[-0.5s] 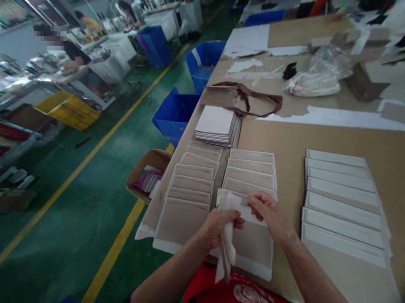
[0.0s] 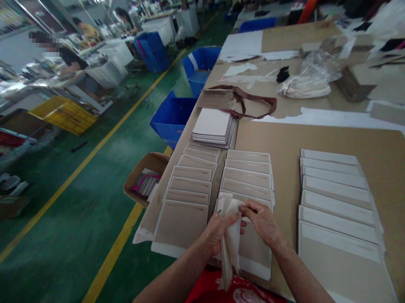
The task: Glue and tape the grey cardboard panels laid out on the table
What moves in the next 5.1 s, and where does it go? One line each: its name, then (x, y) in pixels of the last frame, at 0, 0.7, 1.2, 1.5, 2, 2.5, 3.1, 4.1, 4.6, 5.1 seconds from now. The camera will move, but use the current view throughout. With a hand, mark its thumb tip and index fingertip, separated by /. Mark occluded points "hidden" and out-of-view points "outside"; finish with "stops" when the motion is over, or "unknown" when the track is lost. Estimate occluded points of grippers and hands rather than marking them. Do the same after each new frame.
bundle of white tape strips: (229, 234) (219, 231) (228, 210) (221, 209) (222, 210) (220, 206) (220, 205) (220, 204) (217, 206) (213, 211)
white tape strip: hidden (249, 211) (243, 196) (240, 192) (240, 192) (242, 191) (246, 188) (247, 188) (243, 180) (243, 180)
left hand: (240, 215)/(241, 214) (237, 221)/(231, 219) (231, 208)/(234, 207) (229, 200)/(230, 202) (228, 201)/(230, 199) (230, 200)/(231, 196) (226, 198)/(229, 196) (226, 198)/(229, 196) (226, 195)/(228, 196) (229, 200)/(231, 200)
right hand: (240, 207)/(241, 215) (260, 197)/(259, 199) (235, 185)/(237, 189) (231, 184)/(233, 186) (231, 183)/(233, 185) (238, 187)/(238, 185) (265, 190)/(268, 192) (251, 186)/(249, 186) (246, 186)/(243, 193) (226, 189)/(227, 194)

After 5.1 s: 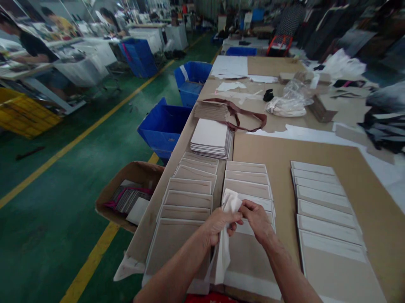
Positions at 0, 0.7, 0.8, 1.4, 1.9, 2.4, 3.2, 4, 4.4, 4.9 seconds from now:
bundle of white tape strips: (225, 229) (240, 216) (241, 216) (245, 219) (233, 210) (229, 207) (226, 208) (225, 205) (224, 203) (223, 200)
white tape strip: hidden hidden (260, 190) (259, 190) (259, 186) (247, 185) (247, 184) (251, 181) stops
left hand: (244, 217)/(242, 215) (250, 197)/(248, 202) (252, 197)/(248, 200) (255, 200)/(252, 204) (237, 209)/(241, 205) (234, 197)/(234, 199) (234, 199)/(235, 197) (231, 200)/(235, 196) (230, 199)/(233, 196) (228, 196)/(232, 192)
right hand: (237, 204)/(237, 209) (252, 192)/(247, 194) (252, 193)/(247, 194) (255, 195)/(252, 198) (250, 183)/(249, 187) (236, 184)/(235, 183) (235, 183)/(235, 185) (265, 189)/(265, 193) (264, 187)/(264, 187) (267, 188)/(269, 188)

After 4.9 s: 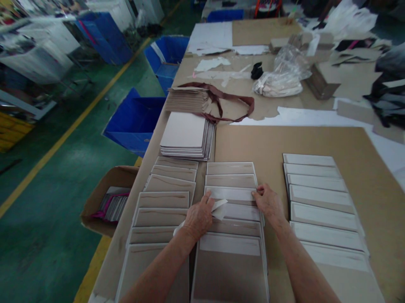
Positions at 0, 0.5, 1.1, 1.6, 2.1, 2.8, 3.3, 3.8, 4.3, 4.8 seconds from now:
bundle of white tape strips: (201, 217) (211, 207) (207, 224) (212, 231) (214, 226) (214, 229) (216, 238) (213, 229) (220, 228) (233, 241)
white tape strip: hidden hidden hidden hidden hidden (224, 228) (238, 217) (251, 205) (254, 200) (249, 228)
white tape strip: hidden hidden hidden hidden hidden (228, 208) (246, 216) (268, 224) (276, 250) (277, 275)
left hand: (208, 212)/(213, 204) (207, 211)/(215, 198) (219, 209)/(217, 206) (225, 207)/(226, 210) (228, 206)/(223, 203) (231, 218)/(228, 211) (223, 215)/(214, 214) (226, 210)/(223, 211) (235, 217)/(230, 216) (232, 202)/(242, 214)
right hand: (255, 192)/(258, 191) (228, 196)/(225, 193) (246, 202)/(241, 202) (229, 199)/(230, 207) (228, 202)/(227, 205) (236, 194)/(235, 195) unknown

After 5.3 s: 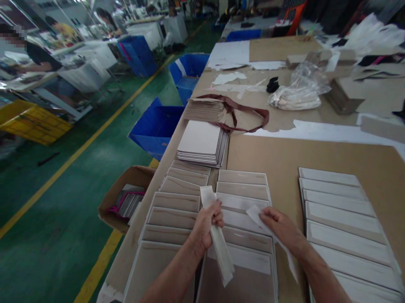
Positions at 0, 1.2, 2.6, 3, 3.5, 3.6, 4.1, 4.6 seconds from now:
bundle of white tape strips: (216, 234) (216, 213) (217, 210) (217, 210) (217, 202) (224, 217) (229, 222) (230, 222)
white tape strip: (272, 231) (239, 193) (240, 189) (242, 189) stops
left hand: (225, 207)/(222, 207) (224, 206)/(227, 199) (224, 202)/(226, 199) (224, 202)/(226, 200) (224, 201)/(228, 197) (232, 199)/(234, 200) (244, 203)/(240, 204) (247, 202)/(242, 202)
right hand: (259, 216)/(257, 220) (224, 185)/(225, 186) (259, 187)/(261, 186) (275, 188)/(276, 186) (263, 190)/(261, 191) (257, 190)/(252, 195) (246, 193)/(244, 196) (247, 192)/(246, 198)

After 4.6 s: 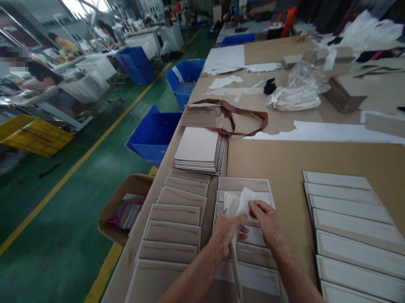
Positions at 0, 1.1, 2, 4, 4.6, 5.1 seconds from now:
bundle of white tape strips: (232, 237) (218, 209) (221, 209) (231, 202) outside outside
white tape strip: (244, 205) (242, 188) stops
left hand: (249, 215)/(244, 213) (229, 197)/(230, 198) (230, 200)/(232, 195) (232, 204)/(233, 198) outside outside
right hand: (249, 203)/(249, 209) (233, 181)/(236, 185) (241, 182)/(242, 183) (255, 183)/(253, 183) outside outside

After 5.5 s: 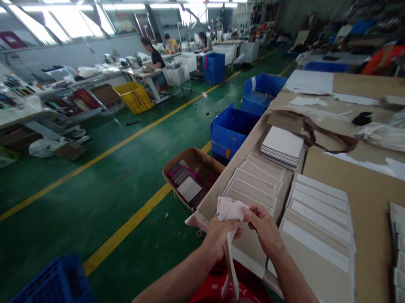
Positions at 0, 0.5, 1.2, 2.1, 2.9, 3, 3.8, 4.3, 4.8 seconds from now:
bundle of white tape strips: (228, 237) (252, 238) (229, 215) (215, 209) (212, 215) stops
white tape strip: hidden hidden (243, 198) (232, 195) (243, 211) (240, 211) (238, 209) (246, 210) (245, 209)
left hand: (245, 223)/(240, 218) (266, 224)/(260, 220) (246, 206)/(244, 205) (230, 196)/(229, 199) (220, 216)/(224, 216) (224, 220)/(226, 221) (224, 218)/(225, 219) (222, 218)/(224, 219) (220, 216)/(224, 218)
right hand: (245, 210)/(245, 214) (270, 214)/(264, 214) (249, 197)/(246, 199) (234, 194)/(234, 195) (239, 202)/(240, 207) (235, 202)/(236, 206) (234, 202)/(235, 206) (261, 214)/(262, 217) (266, 216)/(268, 216)

